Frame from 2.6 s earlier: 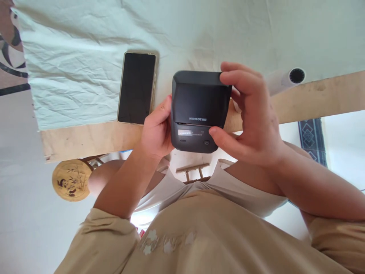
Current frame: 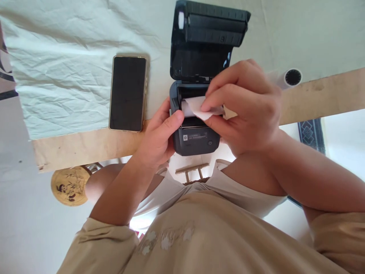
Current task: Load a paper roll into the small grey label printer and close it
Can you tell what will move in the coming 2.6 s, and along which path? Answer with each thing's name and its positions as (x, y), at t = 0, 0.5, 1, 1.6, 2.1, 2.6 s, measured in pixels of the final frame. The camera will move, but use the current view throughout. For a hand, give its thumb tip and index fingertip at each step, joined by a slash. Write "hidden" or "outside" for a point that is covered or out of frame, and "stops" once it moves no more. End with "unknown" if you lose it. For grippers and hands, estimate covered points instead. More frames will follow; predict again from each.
small grey label printer: (195, 119) (196, 119) (194, 115) (193, 109) (193, 105) (198, 108)
white paper roll with narrow core: (196, 107) (197, 116) hidden hidden hidden (198, 101)
left hand: (179, 107)/(189, 101) (194, 130)/(176, 82) (188, 127)/(179, 84) (185, 102)/(187, 86) (164, 87)/(187, 85) (170, 90)/(187, 85)
right hand: (210, 112)/(205, 111) (229, 119)/(234, 80) unknown

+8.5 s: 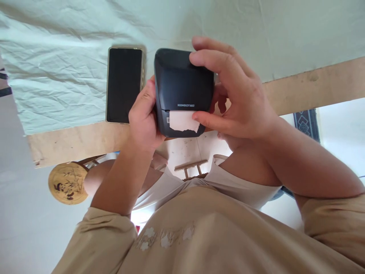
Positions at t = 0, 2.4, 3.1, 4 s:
white paper roll with narrow core: hidden (240, 59) (266, 41) (187, 90)
left hand: (152, 76)/(175, 81) (169, 85)/(181, 79) stops
right hand: (197, 115)/(189, 61) (226, 78)/(237, 16) (255, 47)/(250, 23) (201, 99)/(198, 98)

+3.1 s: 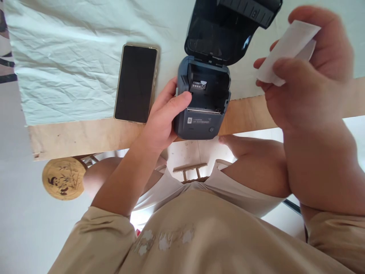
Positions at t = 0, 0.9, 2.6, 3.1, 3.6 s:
small grey label printer: (202, 99) (199, 100) (213, 94) stops
white paper roll with narrow core: (287, 52) (204, 93) hidden hidden hidden
left hand: (188, 88)/(196, 82) (190, 88)/(197, 83) (181, 215)/(178, 209) (168, 267)/(157, 255) (177, 261)/(166, 246)
right hand: (277, 56)/(271, 34) (218, 103)/(214, 102) (232, 108)/(220, 58) (236, 106)/(222, 57) (232, 105)/(217, 56)

